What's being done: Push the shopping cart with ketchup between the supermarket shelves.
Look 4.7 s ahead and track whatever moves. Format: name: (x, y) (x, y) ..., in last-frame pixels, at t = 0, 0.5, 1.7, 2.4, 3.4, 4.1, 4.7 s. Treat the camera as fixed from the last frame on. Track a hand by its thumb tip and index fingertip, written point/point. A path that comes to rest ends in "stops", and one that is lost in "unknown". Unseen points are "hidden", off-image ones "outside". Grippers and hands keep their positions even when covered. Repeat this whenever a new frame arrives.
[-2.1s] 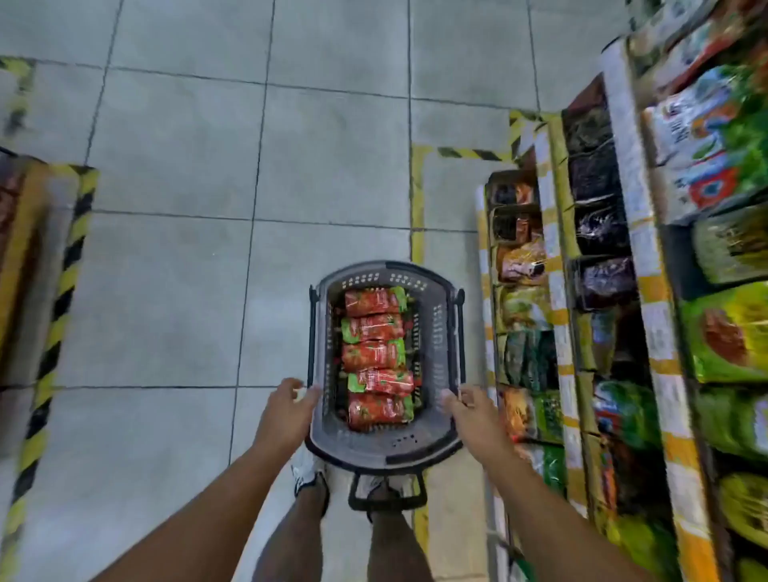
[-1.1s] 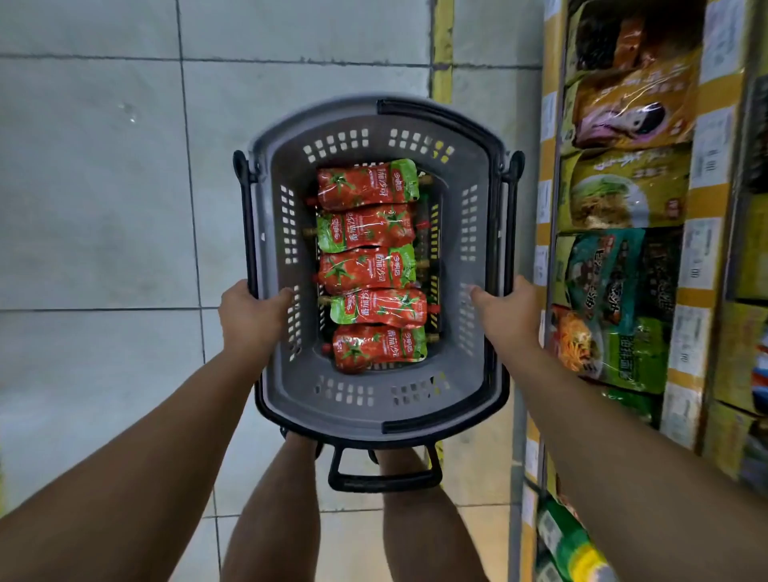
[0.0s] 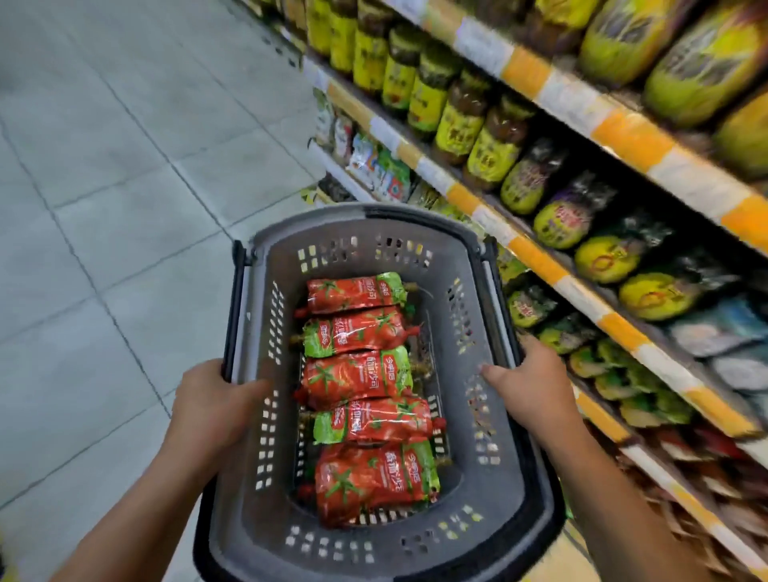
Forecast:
gray shopping basket: (374, 402) (548, 514) hidden hidden hidden hidden hidden
left hand: (268, 383)/(259, 380) (443, 412)/(436, 408) outside unknown
right hand: (481, 364)/(501, 348) (697, 559)/(726, 569) unknown

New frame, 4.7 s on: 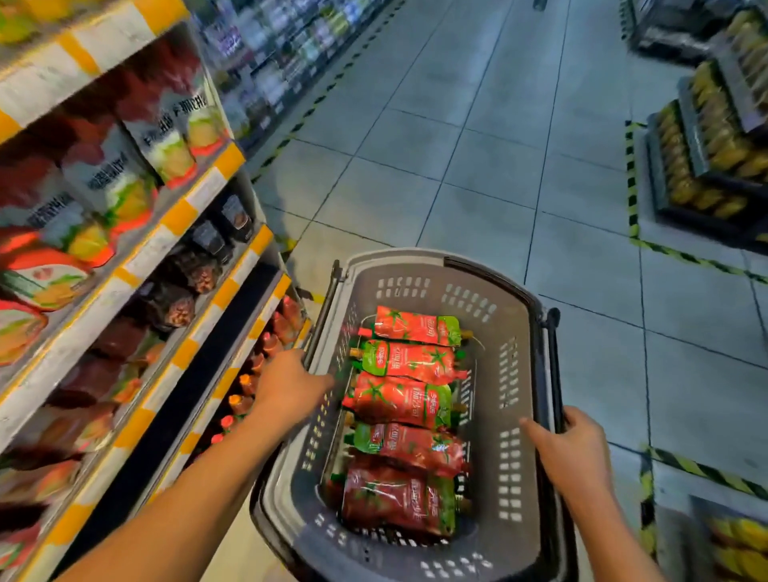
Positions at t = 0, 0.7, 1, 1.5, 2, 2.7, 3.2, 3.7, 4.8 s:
gray shopping basket: (420, 414) (392, 351) (384, 358) (388, 346) (393, 318) (395, 320) (394, 336) (394, 338) (386, 336)
left hand: (343, 375)/(320, 366) (343, 344)/(324, 345) (339, 348)/(328, 347) (349, 337)/(339, 339) (358, 308)/(351, 308) (359, 303)/(351, 303) (351, 315)/(341, 316) (353, 333)/(348, 320) (360, 330)/(357, 322)
right hand: (522, 419)/(539, 427) (457, 371)/(463, 371) (439, 370)/(445, 371) (434, 355)/(440, 358) (439, 326)/(443, 330) (436, 321)/(443, 325) (428, 335)/(435, 340) (427, 330)/(439, 332) (414, 326)/(419, 314)

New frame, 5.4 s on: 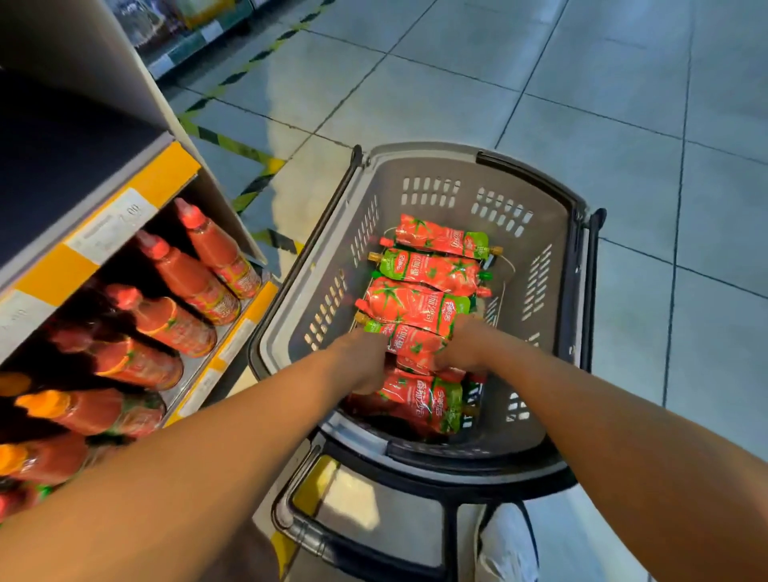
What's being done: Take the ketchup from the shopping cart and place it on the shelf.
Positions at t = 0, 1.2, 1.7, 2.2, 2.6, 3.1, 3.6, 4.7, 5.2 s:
red ketchup pouch with green top: (410, 397) (382, 372) (158, 264) outside outside outside outside stops
red ketchup pouch with green top: (414, 346) (428, 325) (311, 124) (75, 199) (97, 185) (105, 197) (44, 181) outside outside
left hand: (378, 372)/(378, 353) (381, 373)/(358, 356) (135, 305)/(152, 302) outside outside (4, 162)/outside outside outside outside
right hand: (431, 369)/(450, 353) (431, 317)/(438, 317) (340, 162)/(325, 153) (97, 210)/(93, 205) (118, 198)/(99, 181) (123, 215)/(119, 190) (75, 222)/(74, 178) (66, 244)/(69, 192) (119, 253)/(68, 185)

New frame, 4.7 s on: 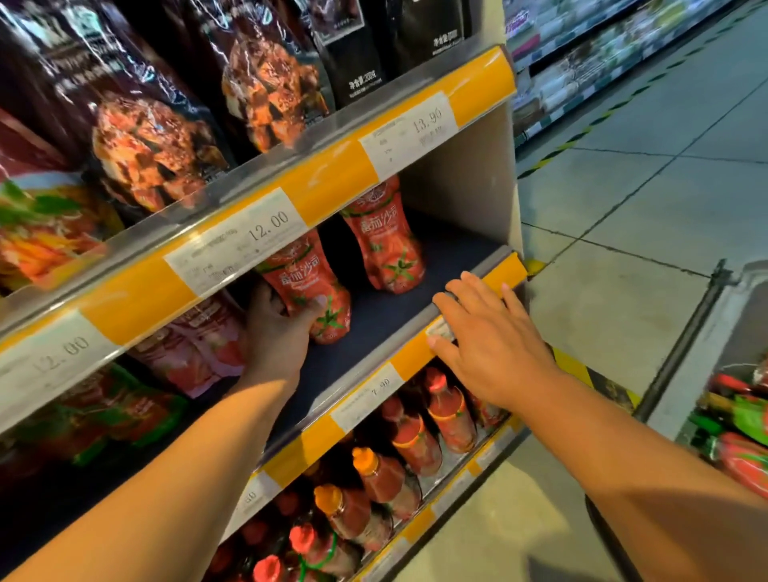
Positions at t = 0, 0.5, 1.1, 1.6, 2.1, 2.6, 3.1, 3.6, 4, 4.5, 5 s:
red ketchup pouch with green top: (384, 235) (384, 235) (385, 214) (380, 188) (384, 185) (388, 200) stops
red ketchup pouch with green top: (306, 286) (321, 262) (321, 262) (321, 262) (321, 262) (321, 262) (338, 256) (351, 216) stops
left hand: (327, 302)/(296, 272) (380, 306)/(365, 264) (406, 234)/(374, 225) (386, 187)/(368, 197) (407, 189)/(378, 191) (293, 345)/(276, 350) (349, 287)/(331, 277) (357, 225)/(333, 217) (355, 219)/(332, 217) (347, 219)/(325, 219) (355, 239)/(334, 240)
right hand: (431, 332)/(436, 289) (458, 344)/(438, 283) (458, 347)/(438, 286) (456, 340)/(436, 281) (459, 343)/(438, 282) (457, 350)/(436, 286) (448, 358)/(435, 285) (457, 345)/(434, 286) stops

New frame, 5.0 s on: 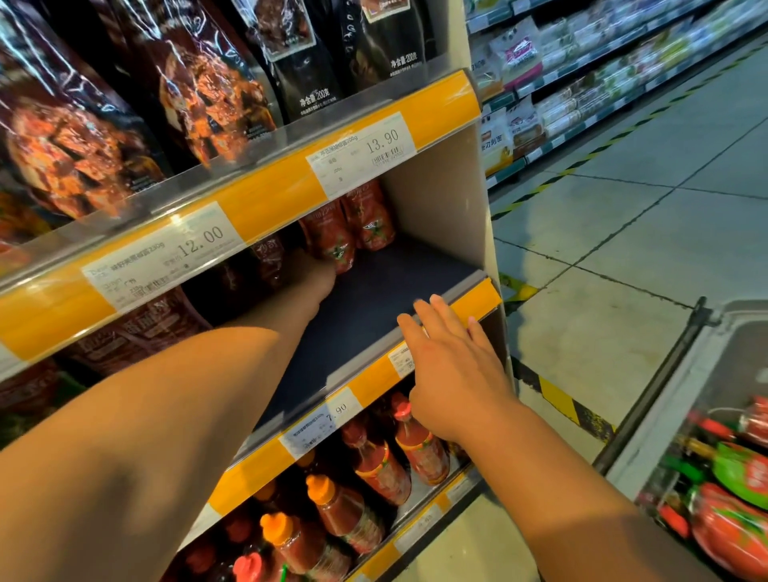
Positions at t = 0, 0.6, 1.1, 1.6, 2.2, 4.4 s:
left hand: (331, 255)/(312, 255) (671, 434)/(679, 415) outside outside/(724, 489) outside/(720, 520) unknown
right hand: (418, 379)/(400, 303) (712, 338)/(685, 319) outside outside outside unknown

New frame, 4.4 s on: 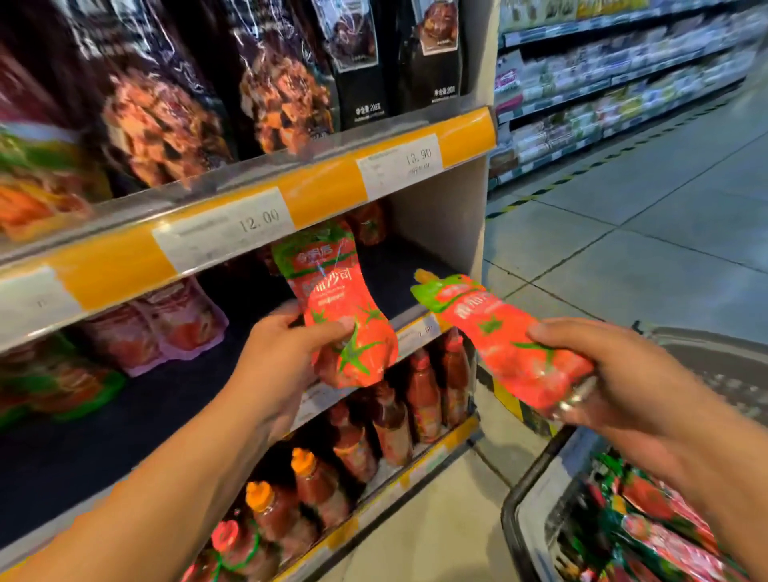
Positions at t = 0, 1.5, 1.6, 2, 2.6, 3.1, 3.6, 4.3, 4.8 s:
red ketchup pouch with green top: hidden (466, 310) (471, 309) (470, 303) (428, 306) (334, 275) (341, 247) (342, 235) (343, 230)

